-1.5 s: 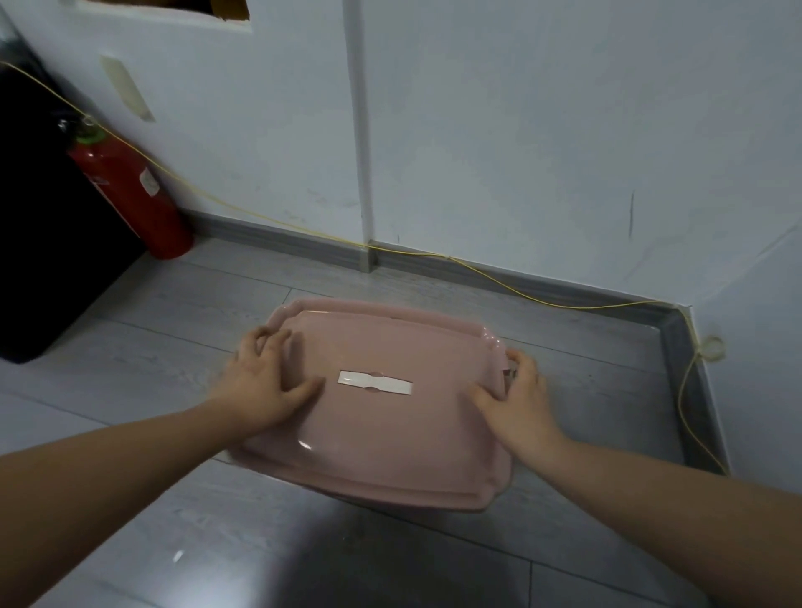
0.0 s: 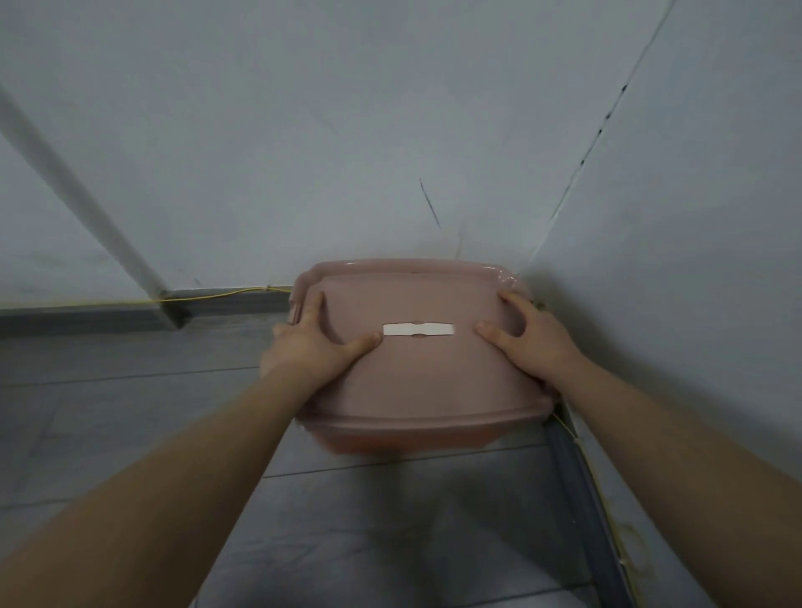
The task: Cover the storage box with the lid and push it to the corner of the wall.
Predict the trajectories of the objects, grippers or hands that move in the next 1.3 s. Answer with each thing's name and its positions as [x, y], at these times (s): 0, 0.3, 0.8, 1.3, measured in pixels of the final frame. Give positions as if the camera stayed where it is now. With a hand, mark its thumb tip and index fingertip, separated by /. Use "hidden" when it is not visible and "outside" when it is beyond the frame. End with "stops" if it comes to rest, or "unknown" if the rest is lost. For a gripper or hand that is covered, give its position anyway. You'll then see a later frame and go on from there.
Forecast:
pink storage box with lid: [419, 351] [445, 325] [458, 310] [465, 301]
left hand: [384, 332]/[322, 290] [416, 306]/[353, 267] [448, 297]/[408, 257] [456, 287]/[417, 250]
right hand: [478, 322]/[501, 290] [513, 293]/[526, 280] [499, 296]/[500, 269] [505, 284]/[506, 261]

